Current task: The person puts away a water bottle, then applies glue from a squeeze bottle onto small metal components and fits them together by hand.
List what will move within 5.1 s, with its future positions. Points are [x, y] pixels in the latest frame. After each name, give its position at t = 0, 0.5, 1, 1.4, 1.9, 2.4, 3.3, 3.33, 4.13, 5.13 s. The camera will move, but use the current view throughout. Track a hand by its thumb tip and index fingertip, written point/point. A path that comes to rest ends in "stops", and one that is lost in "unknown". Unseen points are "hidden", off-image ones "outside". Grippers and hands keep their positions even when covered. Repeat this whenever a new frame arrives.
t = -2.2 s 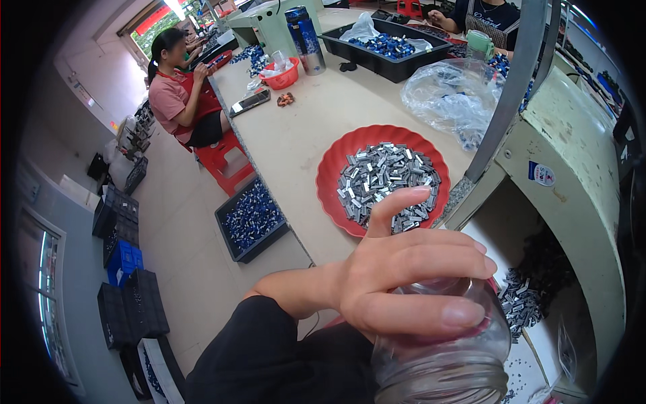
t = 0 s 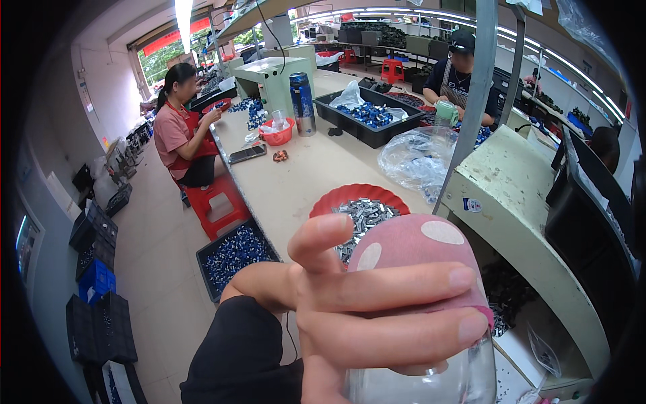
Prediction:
glass water bottle with pink sleeve: [420, 313] [410, 333] [327, 397] outside outside outside [418, 401] [417, 399] [413, 391] outside
pink bottle lid: hidden hidden hidden hidden hidden hidden hidden hidden [441, 400] outside
left hand: outside/[474, 344] outside/[496, 355] outside unknown

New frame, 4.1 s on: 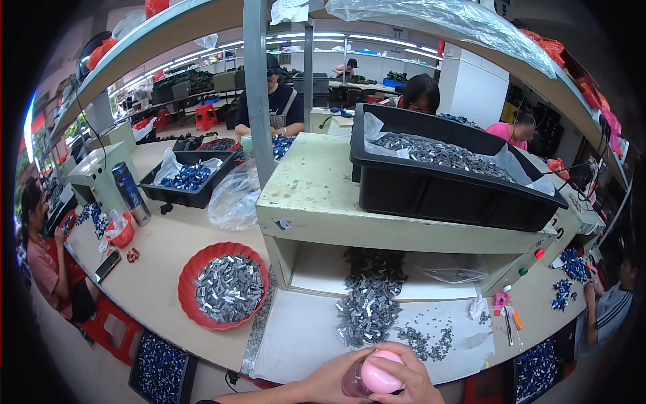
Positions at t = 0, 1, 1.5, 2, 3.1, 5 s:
glass water bottle with pink sleeve: [361, 379] [371, 399] [349, 351] [361, 358] outside hidden
pink bottle lid: [383, 371] [393, 391] [364, 340] [385, 347] outside hidden
left hand: [369, 400]/[369, 346] outside/[392, 364] [358, 376]/[324, 306] [372, 376]/[342, 322] [342, 322]/[313, 290] [355, 323]/[350, 297]
right hand: [369, 401]/[375, 361] outside/[377, 397] [389, 384]/[411, 337] [348, 385]/[381, 335] outside [521, 351]/[520, 324]

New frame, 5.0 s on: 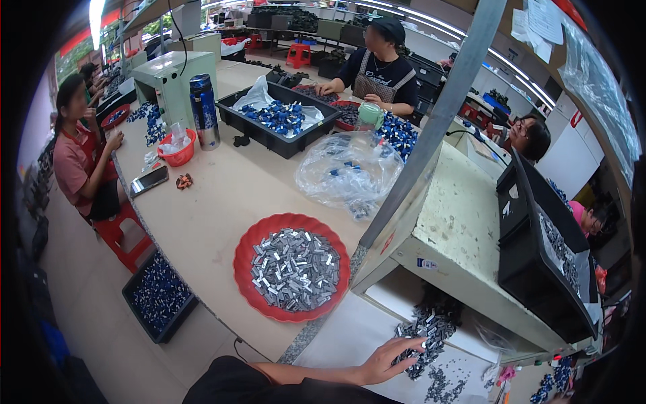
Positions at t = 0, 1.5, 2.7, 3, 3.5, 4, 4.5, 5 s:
translucent glue squeeze bottle: [474, 400] [474, 400] [474, 400] [474, 400] outside outside outside outside
rectangular metal shell: hidden hidden hidden [388, 350] [382, 351] [392, 375] [401, 396] [407, 395]
left hand: [415, 362]/[426, 338] [385, 374]/[377, 378] [382, 353]/[389, 347] [380, 348]/[387, 340] [375, 352]/[381, 347] [394, 396]/[400, 395] [399, 401]/[403, 397] [402, 397]/[410, 392]
right hand: outside outside outside outside outside/[483, 403] outside/[483, 402] outside/[423, 403] outside/[430, 403]

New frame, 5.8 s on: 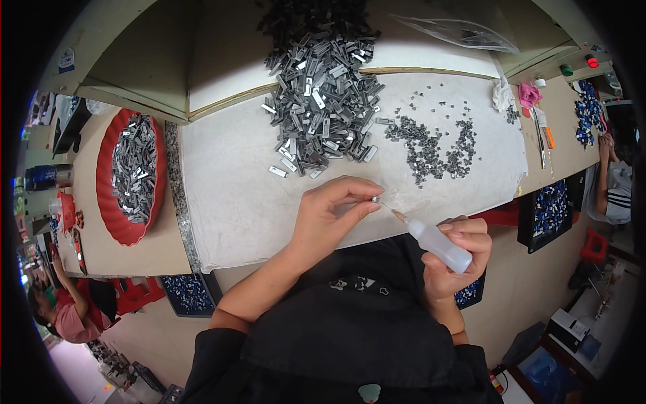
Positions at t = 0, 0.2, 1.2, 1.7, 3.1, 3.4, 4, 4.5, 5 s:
translucent glue squeeze bottle: [440, 245] [431, 250] [424, 249] [425, 248] [464, 104] [457, 102] [430, 188] [413, 192] [414, 189]
tiny metal insert: hidden hidden hidden hidden hidden hidden [390, 179] [379, 171] [383, 169]
right hand: [415, 258]/[454, 235] [400, 259]/[443, 241] [394, 259]/[436, 241] [395, 257]/[437, 239] [451, 104]/[456, 102] [447, 105]/[452, 100] [398, 180]/[401, 172] [384, 179]/[386, 172] [384, 176]/[388, 171]

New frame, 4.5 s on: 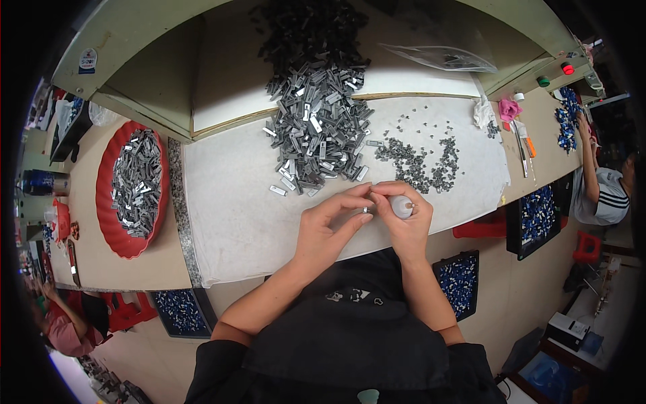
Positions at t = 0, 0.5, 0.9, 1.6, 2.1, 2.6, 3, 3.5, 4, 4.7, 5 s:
translucent glue squeeze bottle: [402, 206] [402, 204] [402, 204] [412, 213] [406, 224] [403, 222] [405, 221] [402, 214] [399, 215] [396, 213] [402, 220]
tiny metal insert: [370, 189] [374, 187] [374, 188] [378, 202] [376, 212] [373, 209] [371, 206] stops
left hand: [366, 218]/[367, 203] [367, 220]/[369, 205] [367, 222]/[370, 206] [366, 221]/[369, 206] [366, 217]/[372, 203] [360, 216]/[371, 203] [357, 210]/[361, 200] [358, 211]/[362, 202] [354, 214]/[359, 205] [353, 214]/[358, 204] [351, 207]/[357, 196]
right hand: [374, 196]/[376, 189] [375, 194]/[378, 189] [376, 193]/[379, 188] [383, 205]/[388, 202] [378, 219]/[384, 211] [380, 221]/[383, 212] [378, 214]/[383, 206] [374, 209]/[374, 207] [369, 211]/[372, 213] [366, 211]/[369, 213] [372, 211]/[375, 208]

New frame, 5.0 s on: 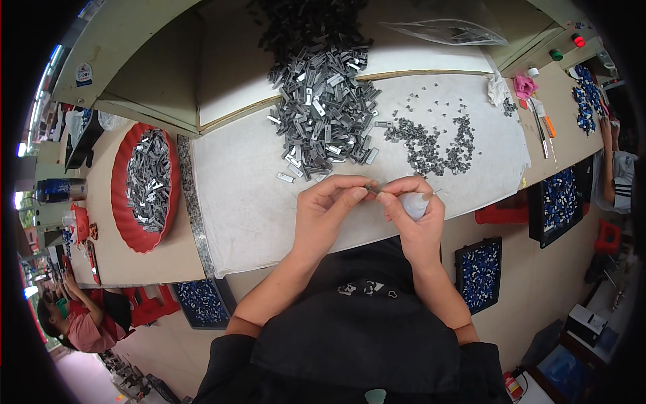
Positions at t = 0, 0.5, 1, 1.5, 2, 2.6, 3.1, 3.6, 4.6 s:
translucent glue squeeze bottle: [414, 204] [410, 204] [409, 204] [423, 210] [434, 210] [468, 220] [434, 238] [430, 238] [427, 238]
rectangular metal shell: [371, 189] [372, 191] [370, 198] [227, 186] stops
rectangular metal shell: [286, 178] [286, 178] [286, 178] [288, 179] [355, 181] [371, 187] [372, 194] stops
left hand: [360, 191]/[366, 180] [364, 197]/[367, 185] [359, 201]/[365, 190] [282, 185]/[282, 174] [347, 193]/[352, 175] [365, 197]/[370, 181] [368, 203]/[372, 189] stops
right hand: [382, 195]/[386, 192] [381, 194]/[383, 191] [382, 200]/[386, 193] [396, 207]/[400, 199] [428, 218]/[430, 184] [451, 227]/[474, 205] [407, 247]/[442, 227] [401, 247]/[435, 228] [399, 248]/[433, 228]

